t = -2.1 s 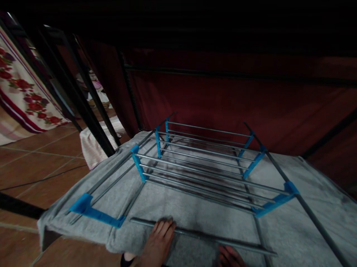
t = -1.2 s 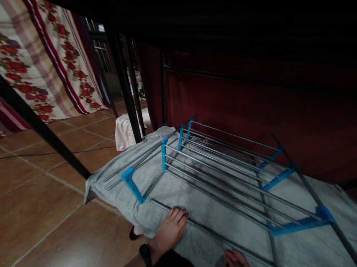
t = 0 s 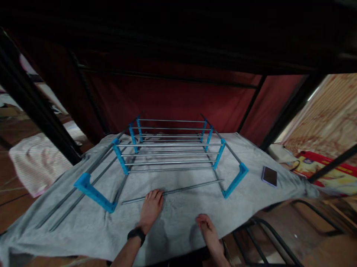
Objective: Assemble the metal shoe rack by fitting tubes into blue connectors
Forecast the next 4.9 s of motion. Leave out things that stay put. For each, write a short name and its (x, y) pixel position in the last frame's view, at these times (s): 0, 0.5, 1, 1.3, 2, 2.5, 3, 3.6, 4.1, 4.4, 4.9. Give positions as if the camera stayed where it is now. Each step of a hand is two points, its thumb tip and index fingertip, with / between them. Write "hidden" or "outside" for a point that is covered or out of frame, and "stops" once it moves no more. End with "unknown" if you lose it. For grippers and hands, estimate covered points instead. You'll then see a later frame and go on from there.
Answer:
long silver metal tube: (178, 190) (178, 190) (178, 190) (178, 190) (178, 190) (178, 190) (176, 193) (175, 192) (175, 193) (172, 193) (174, 198)
left hand: (162, 197)/(164, 193) (162, 196)/(163, 192) (162, 196)/(163, 191) (165, 196)/(164, 191) (168, 206)/(166, 194) (157, 198)/(161, 195) (157, 202)/(167, 193) (155, 202)/(164, 194) (157, 204)/(165, 195) (155, 204)/(164, 195) (162, 205)/(170, 197)
right hand: (201, 222)/(199, 218) (184, 228)/(182, 220) (182, 244)/(178, 241) (192, 260)/(187, 255) (199, 254)/(192, 250) (198, 227)/(193, 217) (205, 198)/(199, 189) (205, 193)/(203, 188) unknown

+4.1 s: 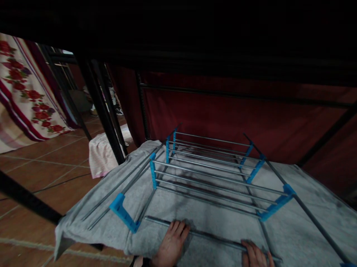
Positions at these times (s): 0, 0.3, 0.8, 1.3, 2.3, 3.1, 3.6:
long silver metal tube: (202, 234) (199, 235) (201, 242) (199, 243) (200, 248) stops
left hand: (179, 238)/(190, 229) (178, 240)/(189, 231) (186, 249)/(196, 240) (180, 249)/(190, 239) (178, 256)/(190, 247) stops

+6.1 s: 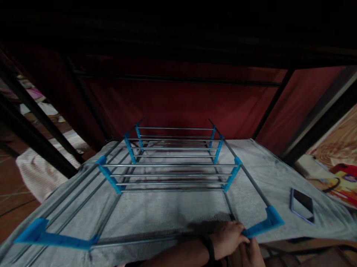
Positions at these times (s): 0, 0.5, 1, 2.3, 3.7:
left hand: (251, 241)/(245, 236) (247, 246)/(246, 242) (242, 244)/(241, 236) (238, 237)/(241, 240) (239, 240)/(243, 234)

